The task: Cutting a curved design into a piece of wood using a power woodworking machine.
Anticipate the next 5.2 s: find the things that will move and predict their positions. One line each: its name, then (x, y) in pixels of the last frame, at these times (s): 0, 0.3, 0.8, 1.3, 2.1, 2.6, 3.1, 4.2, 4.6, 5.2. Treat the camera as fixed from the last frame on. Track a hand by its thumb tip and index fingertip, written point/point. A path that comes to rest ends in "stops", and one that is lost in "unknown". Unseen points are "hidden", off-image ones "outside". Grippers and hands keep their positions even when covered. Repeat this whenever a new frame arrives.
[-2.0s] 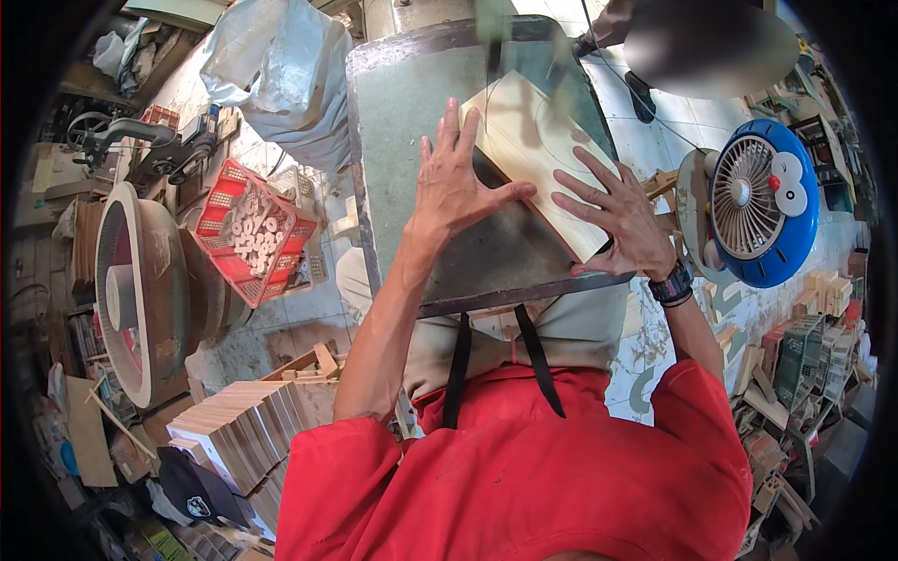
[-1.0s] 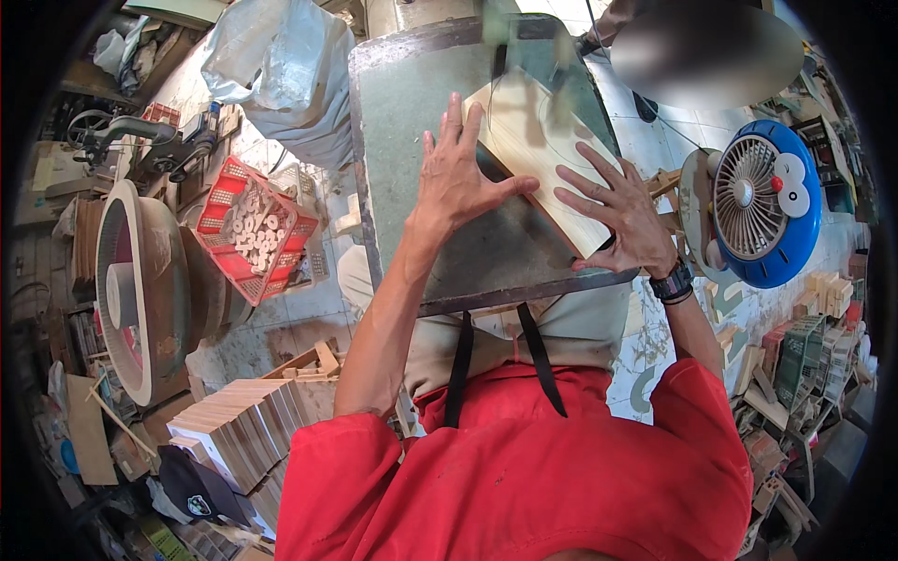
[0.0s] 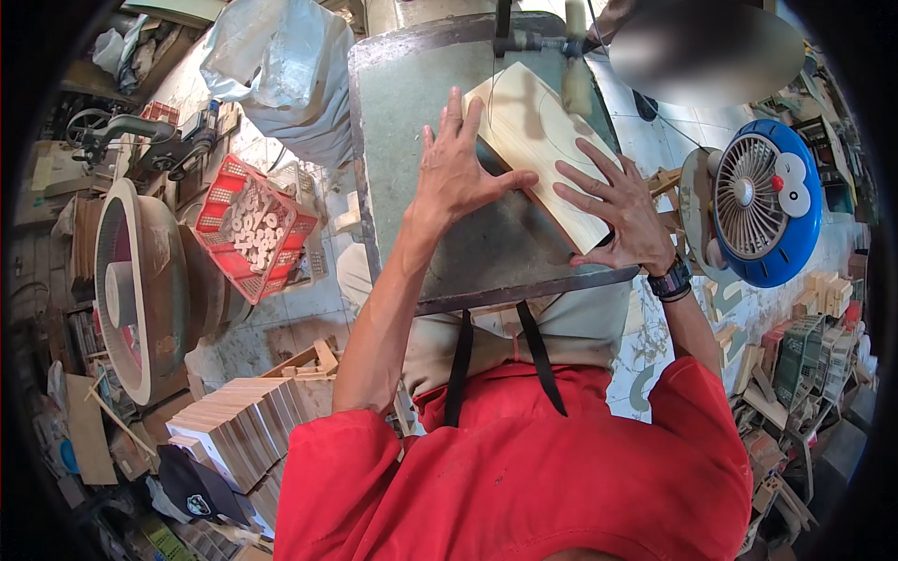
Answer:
right hand: (574, 268)/(552, 186) (574, 267)/(552, 185) (572, 265)/(551, 185) (568, 261)/(548, 184) (561, 262)/(546, 184) (556, 263)/(543, 187) (557, 261)/(541, 185) (551, 261)/(540, 182) stops

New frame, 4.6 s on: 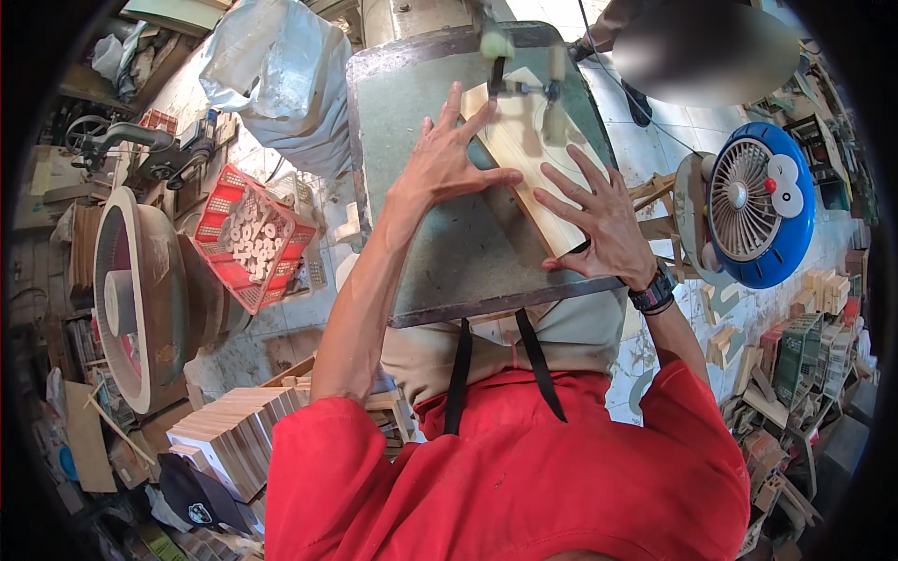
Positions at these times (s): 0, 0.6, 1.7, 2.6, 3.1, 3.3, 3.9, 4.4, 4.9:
left hand: (518, 188)/(489, 105) (517, 185)/(488, 100) (471, 125)/(489, 100) (476, 121)/(492, 97) stops
right hand: (546, 267)/(533, 191) (544, 264)/(532, 189) (537, 261)/(529, 189) (534, 257)/(529, 188) (530, 256)/(528, 187) stops

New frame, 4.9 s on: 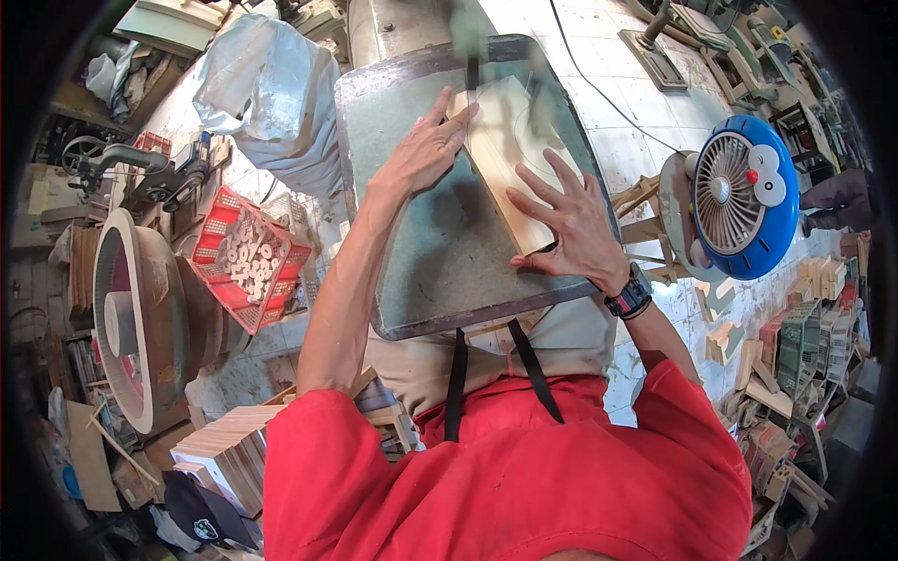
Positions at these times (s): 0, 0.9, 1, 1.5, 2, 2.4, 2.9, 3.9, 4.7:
pale wooden block with drawn arcs: (516, 160) (515, 159) (515, 158) (516, 158) (517, 158) (520, 158) (516, 160) (550, 203) (561, 202)
small curved wood offcut: hidden hidden hidden hidden hidden hidden (457, 106) (380, 118) (339, 336)
left hand: (458, 132)/(475, 107) (457, 132)/(474, 106) (457, 132)/(474, 105) (460, 131)/(472, 104) (458, 132)/(472, 107) (460, 130)/(472, 103) (457, 130)/(469, 105) (372, 142)/(358, 111) (347, 341)/(331, 334)
right hand: (516, 259)/(511, 192) (518, 257)/(511, 192) (518, 257)/(511, 192) (517, 257)/(511, 192) (518, 256)/(510, 191) (516, 255)/(511, 190) (514, 257)/(509, 190) (526, 303)/(538, 238) (547, 295)/(552, 233)

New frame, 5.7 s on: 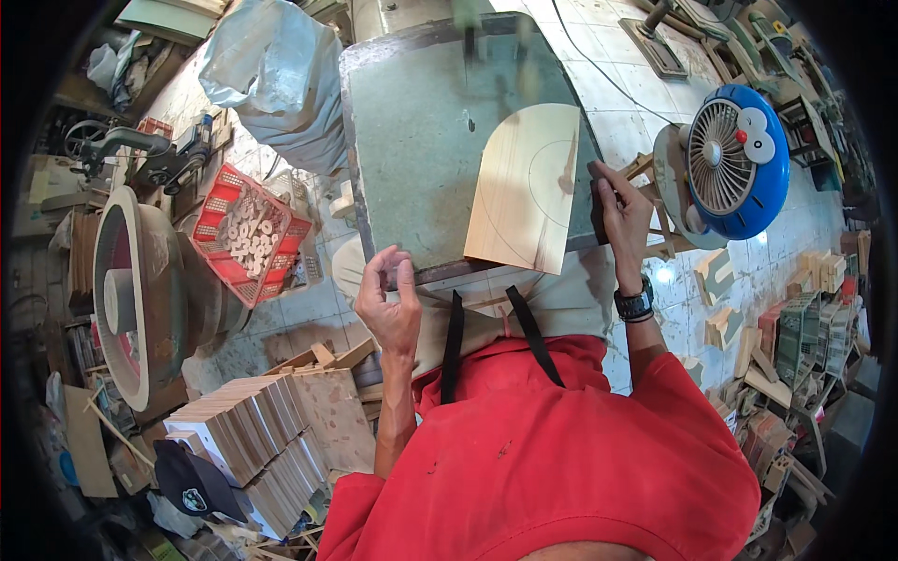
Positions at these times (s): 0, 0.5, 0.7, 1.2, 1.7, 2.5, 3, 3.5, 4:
pale wooden block with drawn arcs: (526, 188) (524, 191) (524, 186) (558, 194) (546, 190) (542, 191) (535, 174) (524, 150) (526, 187)
left hand: (412, 261)/(395, 249) (502, 273)/(476, 229) (506, 262)/(480, 212) (502, 282)/(514, 265) (514, 275)/(518, 251) (532, 275)/(504, 164) (538, 248)/(490, 150) (525, 219)/(481, 157) (502, 260)/(480, 204)
right hand: (603, 179)/(599, 162) (562, 123)/(559, 97) (558, 119)/(555, 95) (609, 114)/(602, 100) (573, 98)/(563, 102) (545, 105)/(544, 105) (514, 104)/(500, 89) (496, 91)/(482, 75) (520, 122)/(512, 108)

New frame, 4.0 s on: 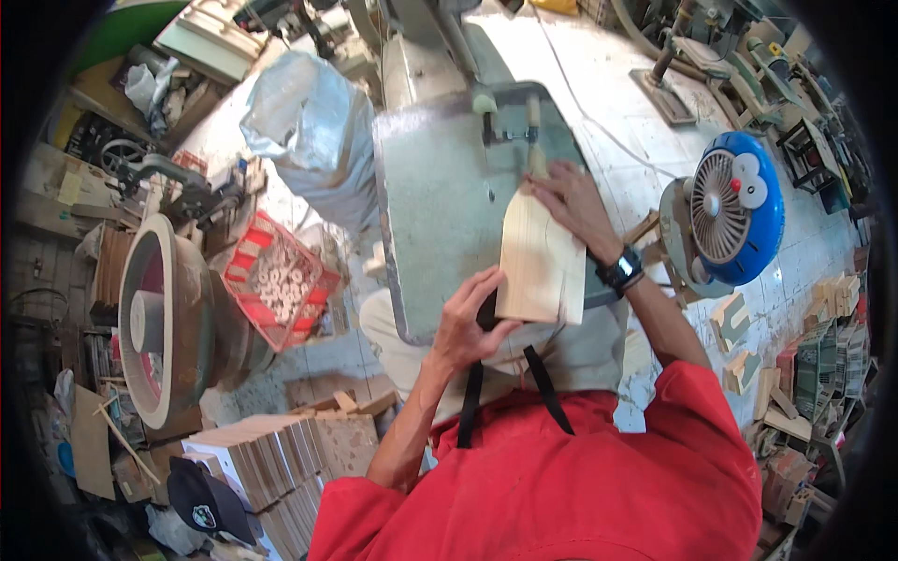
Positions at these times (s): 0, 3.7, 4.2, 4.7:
right hand: (537, 193)/(530, 180) (609, 235)/(608, 219) (605, 222)/(614, 202) (506, 95)/(503, 121)

